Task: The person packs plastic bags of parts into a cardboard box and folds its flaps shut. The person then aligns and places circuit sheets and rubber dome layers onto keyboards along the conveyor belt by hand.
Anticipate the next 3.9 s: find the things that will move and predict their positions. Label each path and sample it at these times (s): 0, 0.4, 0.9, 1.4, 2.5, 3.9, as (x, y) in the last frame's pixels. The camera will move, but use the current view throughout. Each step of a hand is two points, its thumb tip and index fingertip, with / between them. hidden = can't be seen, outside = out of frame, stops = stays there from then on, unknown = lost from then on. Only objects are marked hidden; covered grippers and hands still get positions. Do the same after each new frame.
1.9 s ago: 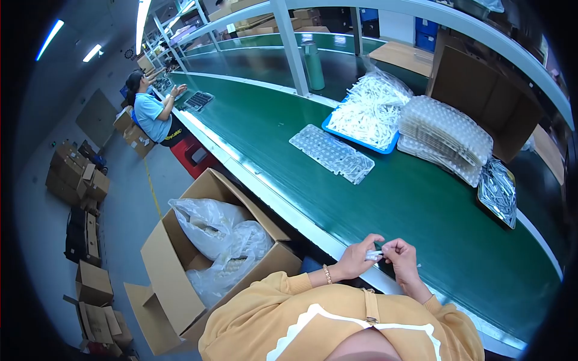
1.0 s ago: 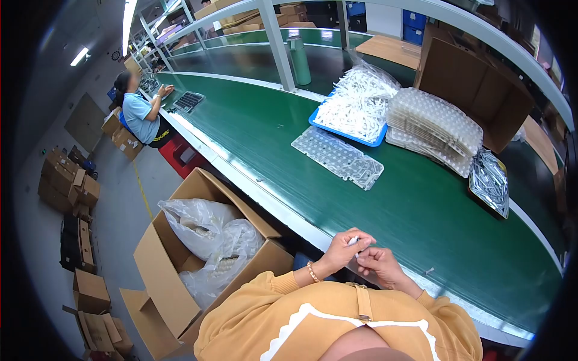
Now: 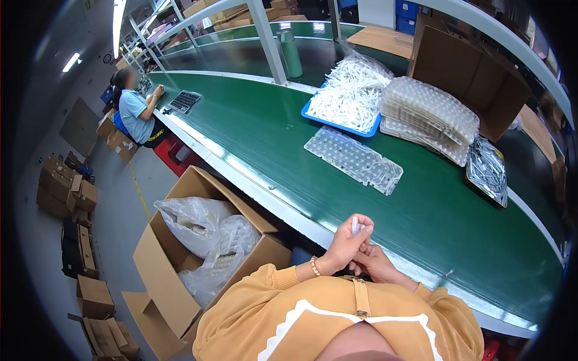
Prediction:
translucent keyboard membrane sheet: (354, 160) (354, 160) (354, 160) (354, 160) (354, 160) (448, 207)
bunch of small white plastic pieces: (355, 227) (351, 220) (360, 233) (357, 235) stops
left hand: (368, 223)/(370, 225) (362, 220)/(362, 213) (368, 233)/(366, 225) (365, 230)/(355, 230) (366, 229)/(368, 226) (367, 234)/(369, 232)
right hand: (350, 252)/(349, 256) (349, 259)/(350, 265) (345, 268)/(345, 273) (346, 265)/(345, 271) (348, 269)/(346, 270) (466, 219)/(484, 206)

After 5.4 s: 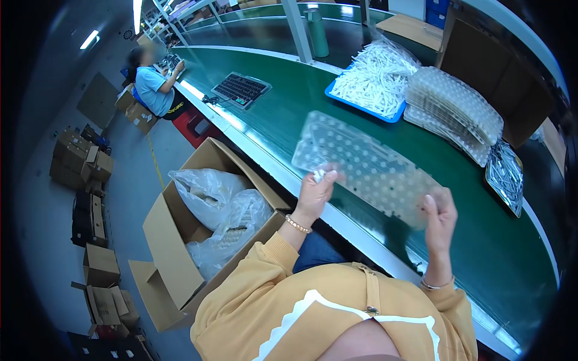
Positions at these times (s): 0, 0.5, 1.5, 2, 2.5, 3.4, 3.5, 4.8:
translucent keyboard membrane sheet: (368, 170) (361, 171) (387, 172) (376, 171) (380, 177) (367, 179) (367, 177) (364, 181)
bunch of small white plastic pieces: (319, 175) (318, 183) (331, 189) (331, 190) (332, 191) (333, 191) (333, 191) (314, 184)
left hand: (333, 174)/(336, 166) (330, 181)/(328, 175) (340, 182)/(335, 186) (340, 183)/(336, 186) (340, 183)/(336, 186) (342, 185)/(341, 183) (342, 185)/(341, 184) (329, 180)/(332, 173)
right hand: (426, 197)/(427, 192) (406, 206)/(408, 192) (415, 211)/(414, 195) (408, 215)/(405, 197) (415, 209)/(414, 196) (410, 208)/(410, 197) (412, 207)/(411, 197) (408, 211)/(404, 204)

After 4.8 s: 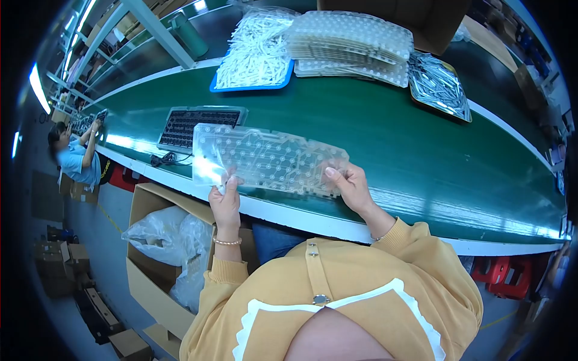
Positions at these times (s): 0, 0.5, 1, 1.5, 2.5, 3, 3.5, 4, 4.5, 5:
translucent keyboard membrane sheet: (271, 161) (267, 154) (272, 168) (244, 146) (245, 137) (254, 140) (261, 144) (280, 144) (318, 149) (319, 147)
bunch of small white plastic pieces: (221, 189) (221, 183) (244, 192) (214, 174) (204, 144) (237, 143) (281, 143) (333, 161) (336, 162) hidden
left hand: (233, 178)/(235, 169) (230, 173)/(230, 166) (244, 187)/(248, 185) (221, 165)/(223, 161) (212, 143)/(197, 140) (227, 151)/(225, 131) (283, 157)/(288, 137) (337, 169)/(343, 167) (347, 167)/(348, 164) (345, 185)/(364, 171)
right hand: (327, 171)/(321, 165) (322, 171)/(322, 164) (328, 162)/(325, 158) (316, 143)/(316, 131) (289, 142)/(288, 122) (298, 170)/(294, 145) (311, 167)/(312, 148) (342, 159)/(343, 156) (371, 167)/(368, 163) (390, 181)/(385, 178)

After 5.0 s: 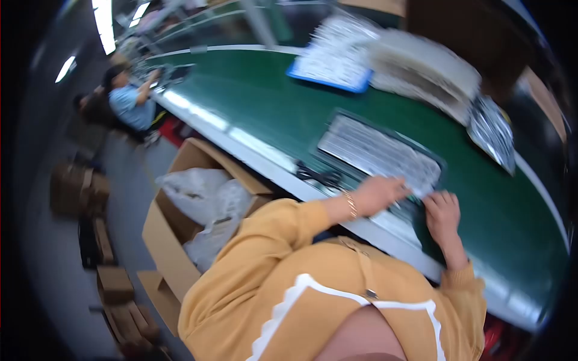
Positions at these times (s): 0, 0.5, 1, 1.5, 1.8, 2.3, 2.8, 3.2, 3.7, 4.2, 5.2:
translucent keyboard membrane sheet: (379, 155) (371, 191) (389, 213) (396, 218) (409, 222) (431, 216) (519, 296) stops
translucent keyboard membrane sheet: hidden hidden hidden hidden hidden hidden hidden hidden hidden (426, 55) (422, 35)
bunch of small white plastic pieces: hidden hidden hidden hidden hidden (320, 167) (326, 179) (332, 183) stops
left hand: (391, 197)/(410, 190) (404, 211)/(421, 201) (380, 180)/(393, 162) (374, 183)/(389, 160) (375, 191)/(390, 171) (324, 165)/(320, 159) (329, 173)/(326, 168) (335, 178)/(335, 175) stops
right hand: (430, 206)/(427, 202) (441, 227)/(439, 213) (455, 233)/(453, 219) (452, 230)/(454, 215) (450, 227)/(451, 211) (463, 202)/(463, 187) (487, 104)/(494, 90) (476, 110)/(480, 100) (475, 102)/(487, 83) (468, 89)/(475, 81) (472, 46)/(470, 36)

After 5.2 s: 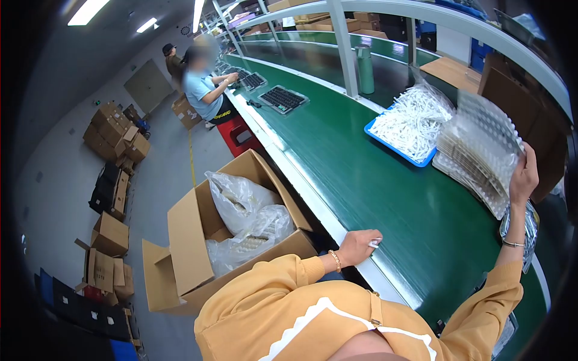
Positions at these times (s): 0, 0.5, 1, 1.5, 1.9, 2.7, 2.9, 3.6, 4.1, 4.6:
translucent keyboard membrane sheet: (488, 134) (403, 194) (380, 218) (381, 222) (384, 223) stops
bunch of small white plastic pieces: (374, 243) (339, 203) (330, 208) (329, 208) (332, 208) stops
left hand: (376, 241)/(379, 237) (351, 202)/(358, 200) (340, 208)/(341, 204) (342, 209)/(342, 202) (344, 210)/(344, 206) stops
right hand: (524, 152)/(525, 142) (462, 208)/(459, 210) (416, 245)/(416, 248) (418, 250)/(421, 250) (426, 247)/(425, 252) stops

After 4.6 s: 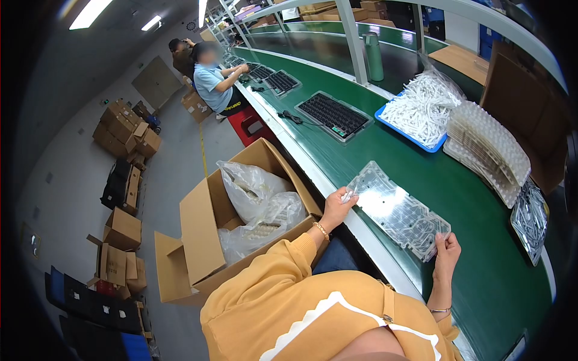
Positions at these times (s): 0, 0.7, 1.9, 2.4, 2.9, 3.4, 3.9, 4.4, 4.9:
translucent keyboard membrane sheet: (396, 210) (398, 210) (397, 210) (396, 209) (397, 210) (397, 210) (397, 210) (399, 200) (415, 163)
bunch of small white plastic pieces: (346, 197) hidden (348, 196) (347, 196) (347, 197) (347, 197) (347, 196) (346, 184) (361, 135)

